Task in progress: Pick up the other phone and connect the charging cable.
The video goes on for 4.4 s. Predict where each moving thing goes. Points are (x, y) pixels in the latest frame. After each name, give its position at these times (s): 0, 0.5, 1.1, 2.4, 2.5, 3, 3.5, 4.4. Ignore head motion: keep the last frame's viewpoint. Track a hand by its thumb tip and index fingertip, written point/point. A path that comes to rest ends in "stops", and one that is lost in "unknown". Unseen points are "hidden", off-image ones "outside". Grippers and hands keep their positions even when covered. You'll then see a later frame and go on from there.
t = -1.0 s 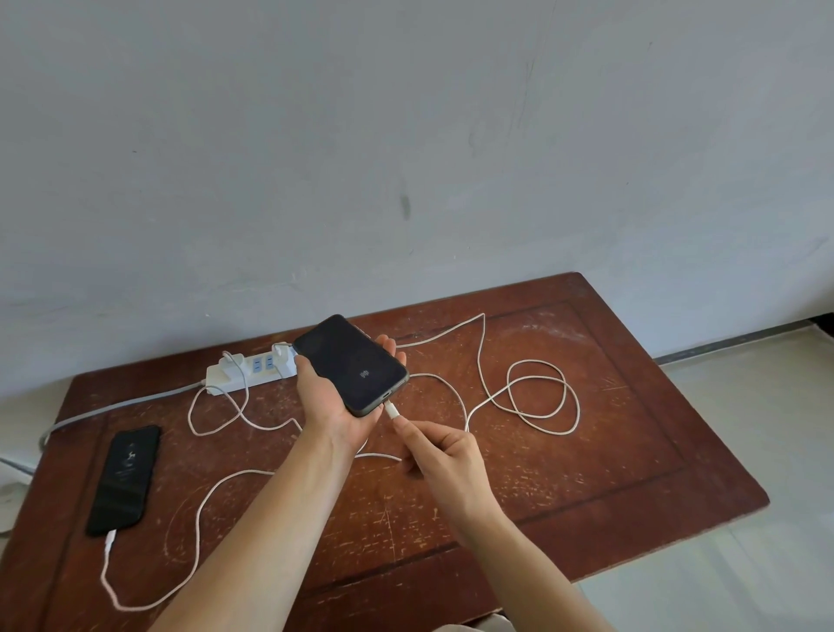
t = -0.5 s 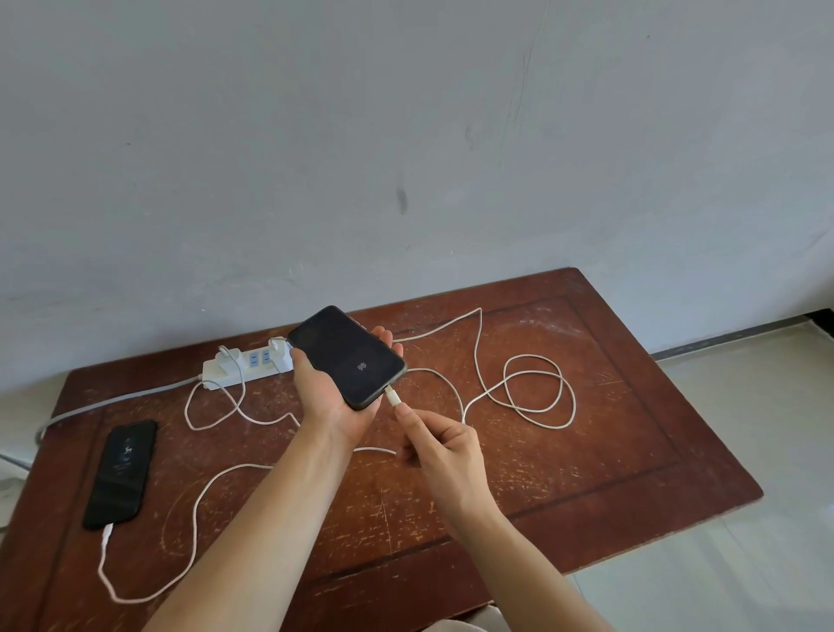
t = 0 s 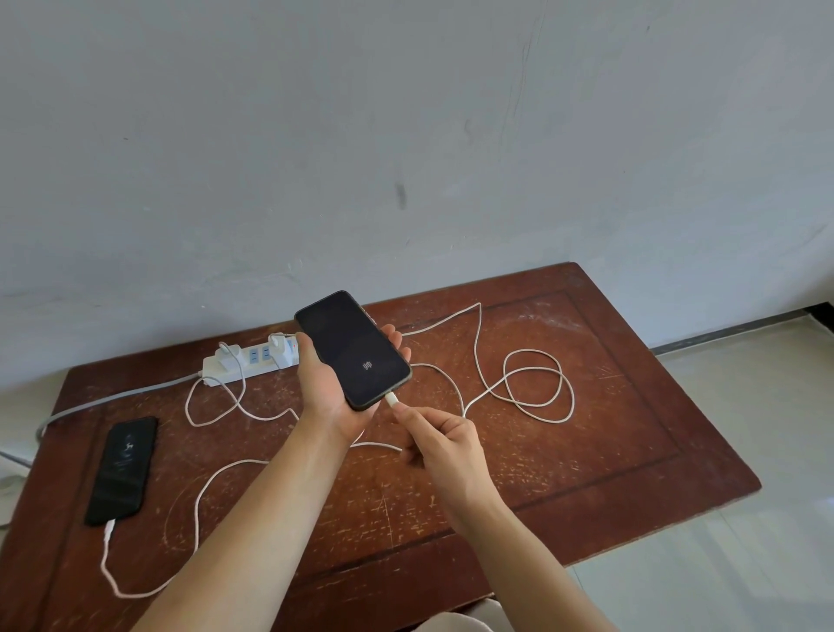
black smartphone with light-edged case: (352, 349) (360, 353) (369, 350) (387, 355) (388, 355) (382, 405) (407, 416) (424, 407)
left hand: (316, 322)/(371, 320) (324, 325)/(379, 326) (330, 322)/(381, 321) (349, 330)/(393, 332) (350, 332)/(392, 335) (353, 379)/(379, 386) (385, 403)/(403, 400) (406, 383)/(404, 397)
right hand: (396, 402)/(381, 417) (401, 400)/(387, 428) (432, 383)/(411, 400) (440, 390)/(426, 398) (441, 392)/(427, 399) (438, 455)/(467, 454) (495, 449)/(497, 442) (510, 431)/(513, 427)

